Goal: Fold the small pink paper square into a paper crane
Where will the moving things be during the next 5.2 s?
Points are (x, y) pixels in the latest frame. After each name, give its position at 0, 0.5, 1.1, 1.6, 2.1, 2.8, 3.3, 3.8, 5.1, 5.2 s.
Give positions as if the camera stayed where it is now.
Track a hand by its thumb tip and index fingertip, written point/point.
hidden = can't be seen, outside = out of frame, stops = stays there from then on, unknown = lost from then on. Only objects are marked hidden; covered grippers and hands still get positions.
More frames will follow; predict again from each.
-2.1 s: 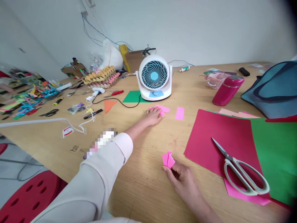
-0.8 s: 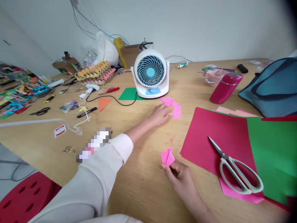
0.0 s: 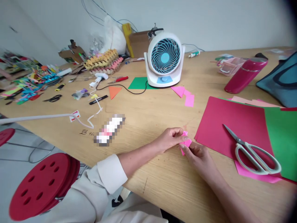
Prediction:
folded pink origami paper: (185, 142) (180, 144) (180, 141) (182, 138) (181, 139) (180, 140) (183, 148) (181, 151) (185, 136) (186, 136)
left hand: (191, 138)/(180, 140) (189, 140)/(180, 142) (185, 134)/(176, 139) (187, 137)/(180, 141) (184, 135)/(175, 140) (187, 139)/(181, 143) (188, 142)/(177, 148) (185, 142)/(172, 148) (181, 137)/(176, 145) (181, 138)/(177, 146)
right hand: (179, 146)/(186, 155) (180, 144)/(189, 157) (177, 147)/(183, 157) (177, 147)/(180, 156) (176, 151)/(179, 160) (181, 148)/(186, 160) (187, 145)/(189, 150) (183, 146)/(184, 150) (189, 145)/(188, 138) (186, 147)/(184, 140)

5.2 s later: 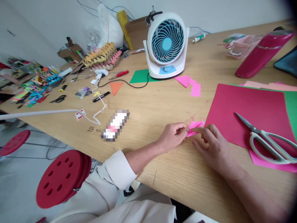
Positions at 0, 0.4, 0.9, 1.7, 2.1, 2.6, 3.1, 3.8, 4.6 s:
folded pink origami paper: (195, 128) (196, 130) (192, 131) (187, 145) (188, 145) (188, 145) (190, 146) (190, 145) (190, 139)
left hand: (190, 130)/(186, 138) (189, 131)/(186, 138) (183, 132)/(177, 135) (185, 144)/(183, 144) (191, 153)/(187, 144) (188, 150)/(192, 143) (188, 142)/(189, 143) (190, 142)/(190, 140) (184, 153)/(193, 145)
right hand: (196, 139)/(192, 131) (199, 137)/(198, 135) (199, 137)/(198, 134) (192, 145)/(190, 144) (194, 145)/(193, 150) (195, 146)/(192, 147) unknown

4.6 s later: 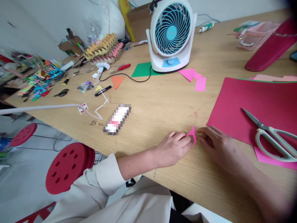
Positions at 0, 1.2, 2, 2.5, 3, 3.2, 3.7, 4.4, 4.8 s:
folded pink origami paper: (192, 134) (191, 141) stops
left hand: (186, 148)/(195, 141) (194, 161)/(198, 136) (187, 150)/(194, 137) (189, 136)/(190, 138) (189, 132)/(193, 130) (191, 133)/(193, 132) (187, 152)/(191, 135) (195, 164)/(192, 138) (191, 163)/(193, 137)
right hand: (201, 138)/(199, 139) (203, 152)/(194, 144) stops

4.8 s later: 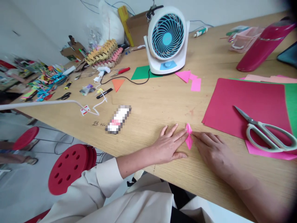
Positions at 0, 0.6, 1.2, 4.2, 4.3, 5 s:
left hand: (188, 157)/(189, 133) (187, 156)/(190, 133) (183, 153)/(192, 134) (176, 158)/(188, 146) (178, 156)/(189, 141) (183, 154)/(192, 134)
right hand: (199, 145)/(190, 138) (198, 144)/(190, 137) (200, 146)/(189, 138) (212, 157)/(191, 149) (209, 155)/(190, 146) (200, 151)/(192, 142)

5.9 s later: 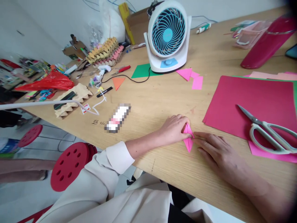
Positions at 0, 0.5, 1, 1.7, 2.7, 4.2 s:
folded pink origami paper: (188, 138) (198, 131) (196, 133) (196, 134) (200, 132) (197, 134)
left hand: (191, 136)/(188, 127) (207, 128)/(199, 124) (207, 127)/(200, 119) (207, 129)/(192, 130) (204, 123)/(194, 130) (204, 133)/(190, 132)
right hand: (201, 150)/(192, 142) (199, 133)/(198, 133) (195, 132)/(201, 143) (191, 135)/(199, 146) (194, 132)/(206, 146) (199, 129)/(199, 128)

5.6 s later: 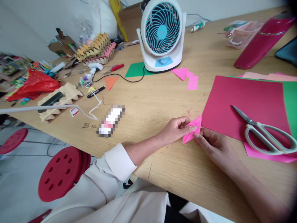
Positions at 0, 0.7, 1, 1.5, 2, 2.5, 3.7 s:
folded pink origami paper: (193, 129) (195, 134) (195, 134) (195, 132) (194, 131) (193, 131) (189, 139)
left hand: (200, 129)/(190, 131) (201, 137)/(198, 132) (201, 136)/(196, 130) (195, 127)/(177, 131) (200, 134)/(196, 127) (193, 131)/(194, 130) (186, 141)/(188, 137)
right hand: (192, 136)/(198, 144) (200, 132)/(200, 126) (196, 132)/(196, 133) (199, 130)/(199, 130) (200, 128)/(200, 126) (199, 131)/(199, 130) (191, 143)/(191, 145)

